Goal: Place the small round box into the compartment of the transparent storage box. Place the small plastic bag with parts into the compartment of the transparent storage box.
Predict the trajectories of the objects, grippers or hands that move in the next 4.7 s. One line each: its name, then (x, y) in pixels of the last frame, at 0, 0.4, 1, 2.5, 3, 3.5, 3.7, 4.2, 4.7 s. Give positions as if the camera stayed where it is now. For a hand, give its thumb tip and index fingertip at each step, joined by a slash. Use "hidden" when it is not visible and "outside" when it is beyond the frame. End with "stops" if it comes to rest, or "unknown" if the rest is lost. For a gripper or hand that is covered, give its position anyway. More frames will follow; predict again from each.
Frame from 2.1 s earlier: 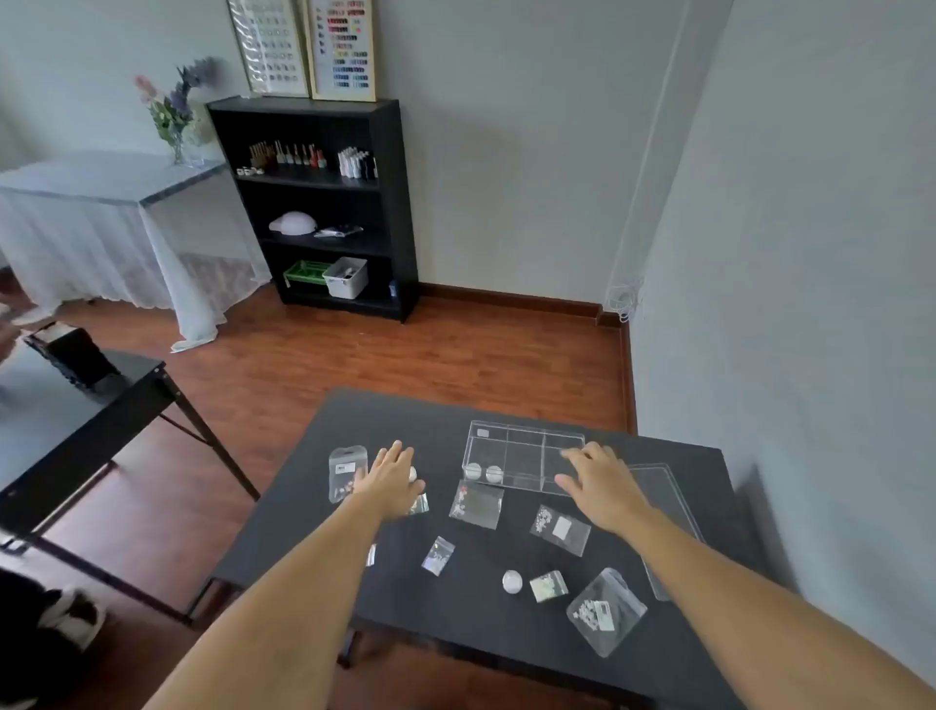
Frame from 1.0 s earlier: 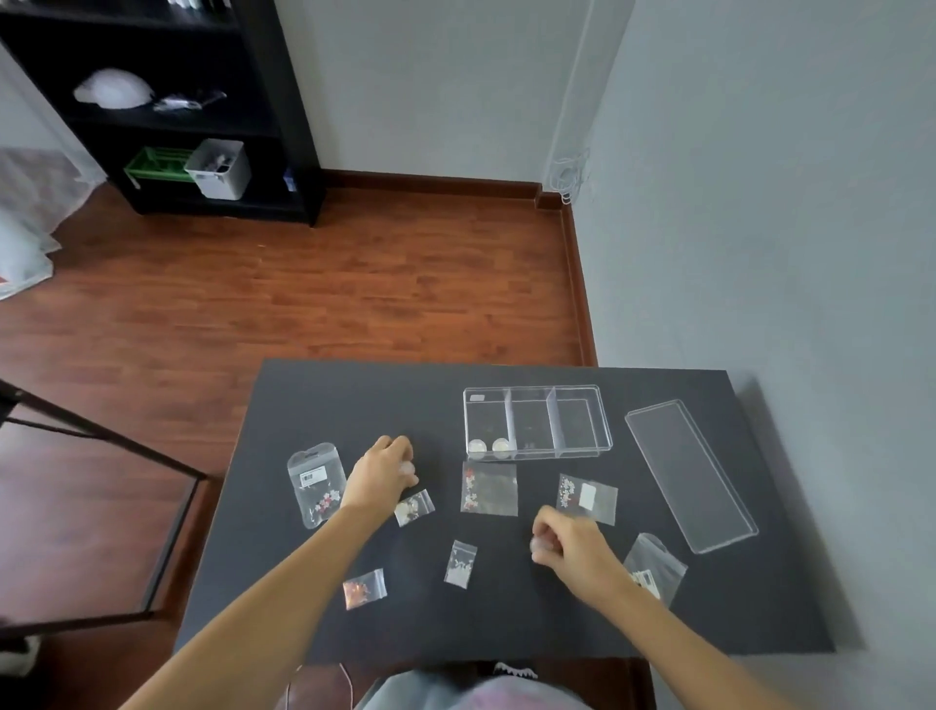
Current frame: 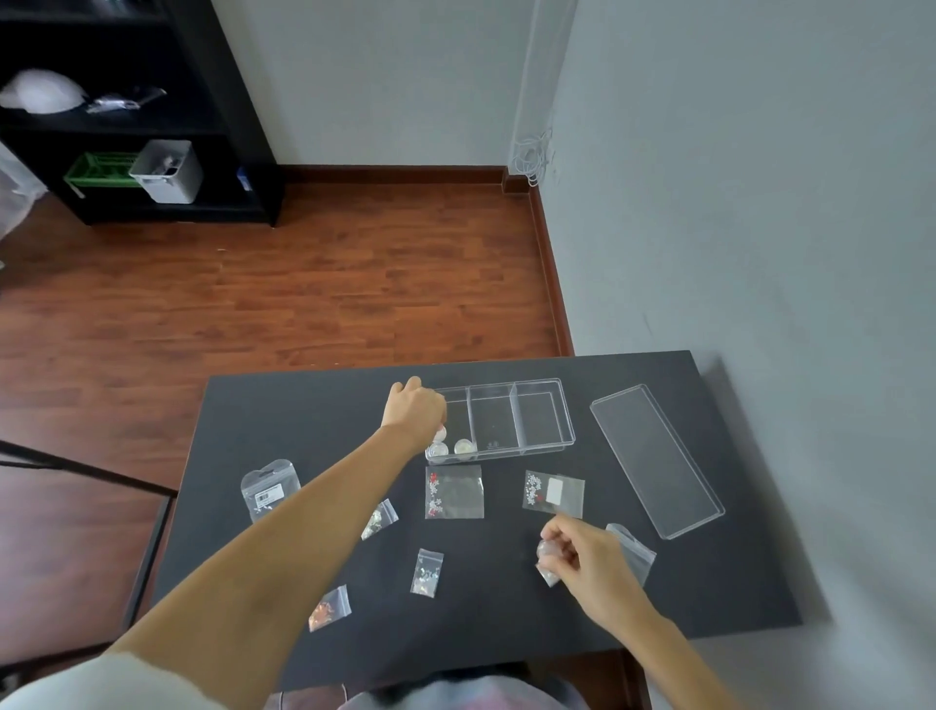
small round white box: (548, 550) (516, 476) (456, 425) (474, 433) stops
tiny bag of silver parts: (427, 572) (427, 572) (427, 572) (433, 572) (498, 429) (498, 433) stops
tiny bag of pale green parts: (548, 575) (548, 575) (548, 575) (554, 578) (577, 552) (606, 520) (607, 521) (561, 460) (507, 438)
left hand: (421, 421)/(430, 430) (440, 435)/(419, 380) (450, 459)/(431, 381) (425, 576)/(435, 565) (492, 411)/(498, 411) (465, 425)/(482, 429) (469, 426)/(486, 424) (409, 452)/(403, 428) (382, 522)/(380, 486)
right hand: (547, 559)/(545, 547) (513, 479)/(515, 480) (470, 416)/(464, 420) (555, 567)/(556, 560) (559, 558)/(579, 562) (610, 524)/(589, 518) (598, 526)/(595, 519) (574, 455)/(557, 454) (519, 414)/(512, 429)

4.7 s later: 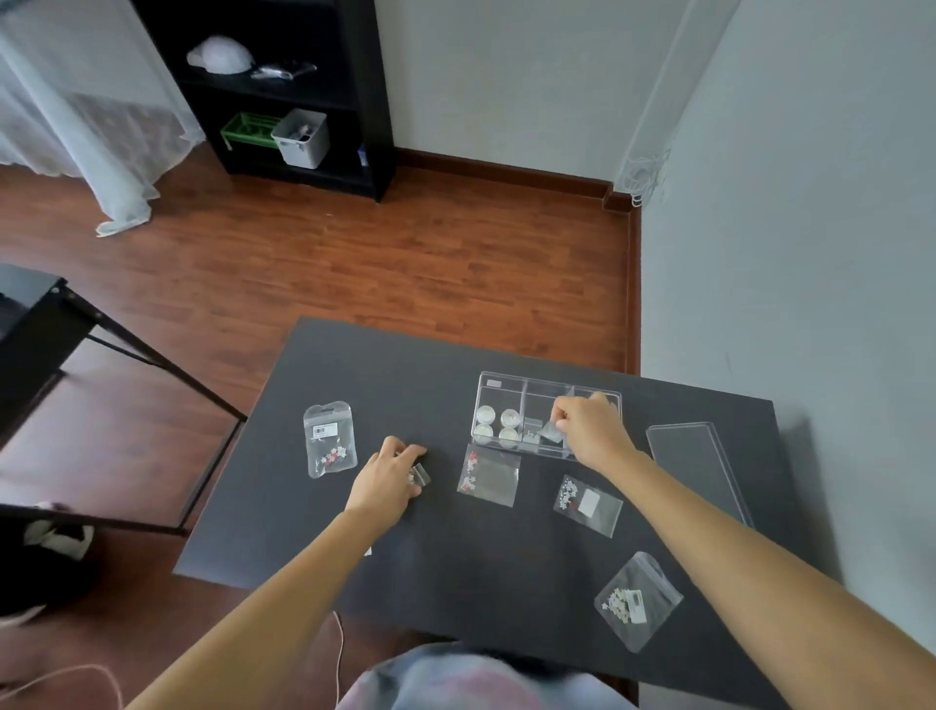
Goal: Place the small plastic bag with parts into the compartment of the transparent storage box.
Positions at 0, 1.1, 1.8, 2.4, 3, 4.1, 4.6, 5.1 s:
tiny bag of white and gold parts: (418, 476) (474, 442) (534, 424) hidden hidden hidden hidden hidden
labelled clear bag of beads: (588, 505) (588, 505) (590, 502) (592, 508) (617, 423) (590, 428) (590, 436) (590, 436)
square clear bag of pink parts: (488, 474) (488, 474) (488, 474) (488, 474) (494, 475) (482, 498) (545, 432) (592, 417)
left hand: (415, 484)/(421, 451) (482, 422)/(477, 424) (526, 404)/(538, 412) (534, 415)/(538, 404) (501, 485)/(468, 450) (477, 510)/(459, 496) (512, 422)/(530, 430) (581, 410)/(583, 404)
right hand: (569, 417)/(559, 429) (627, 500)/(634, 488) (594, 526)/(619, 501) (600, 525)/(619, 513) (651, 430)/(638, 427) (619, 427)/(605, 412) (635, 485)/(629, 466) (623, 610)/(651, 556)

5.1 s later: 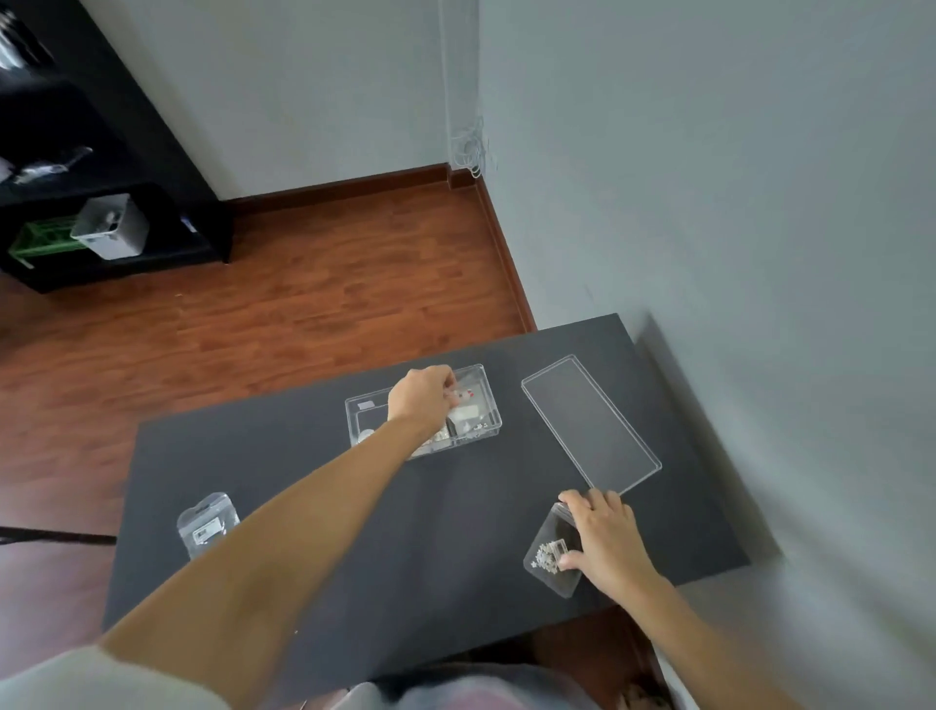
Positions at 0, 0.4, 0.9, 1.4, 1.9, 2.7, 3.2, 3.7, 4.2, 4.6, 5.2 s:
clear pouch of white beads: (554, 552) (556, 549) (546, 552) (505, 448) (454, 399) (461, 403) (451, 406) hidden hidden hidden hidden
clear pouch of pink and red beads: (208, 524) (208, 524) (208, 524) (208, 524) (212, 535) (220, 516) (311, 451) (458, 405) stops
left hand: (451, 396)/(451, 389) (445, 398)/(456, 397) (455, 396)/(454, 378) (333, 421)/(333, 405) (234, 548)/(197, 504) (223, 527)/(222, 491) (312, 440)/(309, 416) (445, 395)/(449, 373) (443, 442)/(394, 389) stops
right hand: (553, 559)/(561, 498) (553, 558)/(567, 502) (560, 531)/(561, 517) (541, 434)/(536, 413) (499, 373)/(486, 365) (499, 395)/(482, 388) (472, 377)/(462, 375) (468, 386)/(474, 398) (488, 373)/(476, 367) (489, 392)/(473, 375) (477, 409)/(465, 349)

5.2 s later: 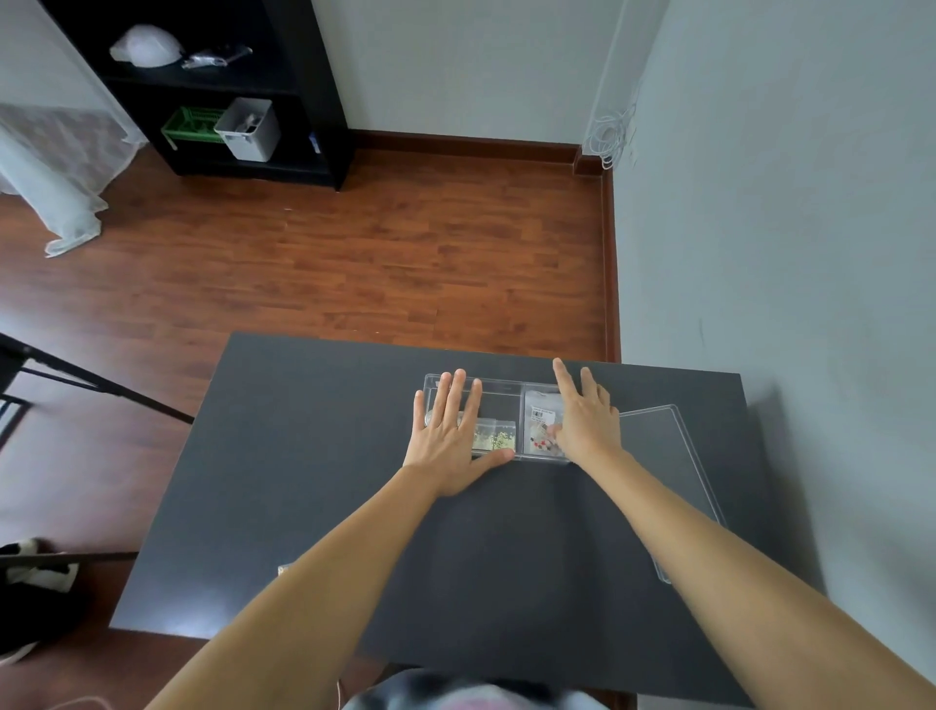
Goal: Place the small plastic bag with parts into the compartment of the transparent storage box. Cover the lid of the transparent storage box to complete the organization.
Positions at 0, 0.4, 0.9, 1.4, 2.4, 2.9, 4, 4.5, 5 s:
tiny bag of orange parts: (284, 569) (288, 573) (292, 578) (297, 582) (457, 438) (494, 434) stops
transparent storage box lid: (671, 487) (671, 487) (671, 487) (671, 487) (671, 487) (671, 487) (671, 487) (674, 486) (635, 431)
left hand: (512, 447)/(473, 379) (512, 446)/(474, 378) (416, 459)/(410, 420) (300, 595)/(294, 560) (454, 440)/(456, 445) (484, 422)/(488, 421) (467, 434)/(444, 395) (470, 436)/(449, 399) (495, 405)/(491, 362)
right hand: (552, 427)/(559, 361) (540, 428)/(549, 393) (518, 455)/(521, 414) (509, 491)/(523, 434) (507, 501)/(522, 435) (509, 510)/(521, 434) (567, 495)/(593, 445) (658, 565)/(664, 563) (705, 511)/(695, 507)

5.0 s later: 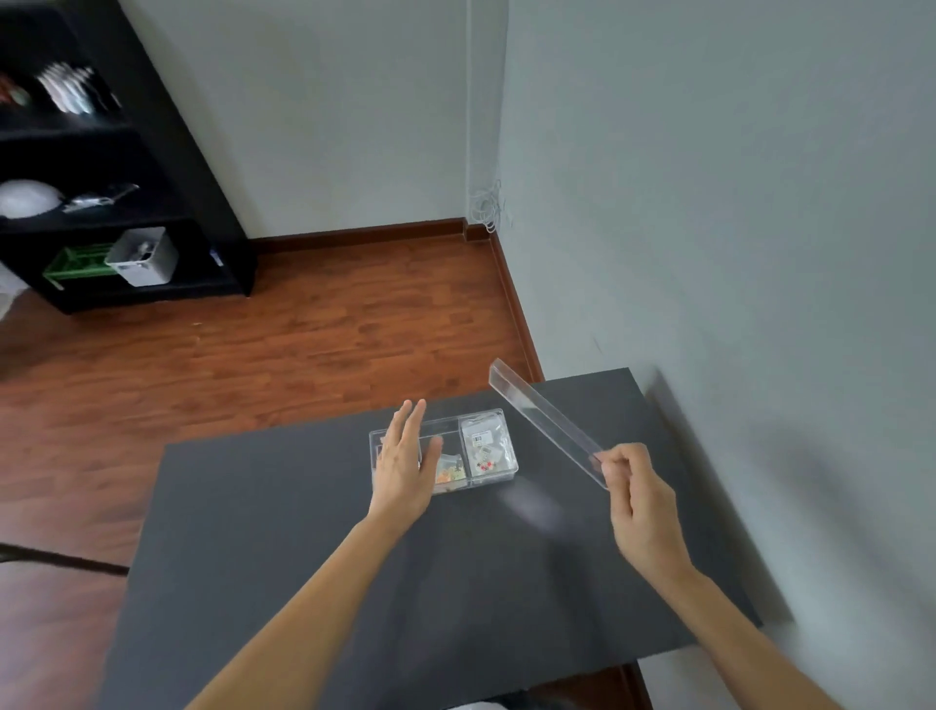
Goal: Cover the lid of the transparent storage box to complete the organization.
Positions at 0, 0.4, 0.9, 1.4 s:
transparent storage box lid: (550, 425) (463, 443) (436, 436) (440, 449)
left hand: (433, 436)/(421, 401) (375, 425)/(392, 424) (357, 450)/(357, 477) (366, 479)/(358, 489)
right hand: (610, 465)/(605, 466) (529, 406)/(524, 422) (497, 428)/(500, 443) (507, 443)/(518, 465)

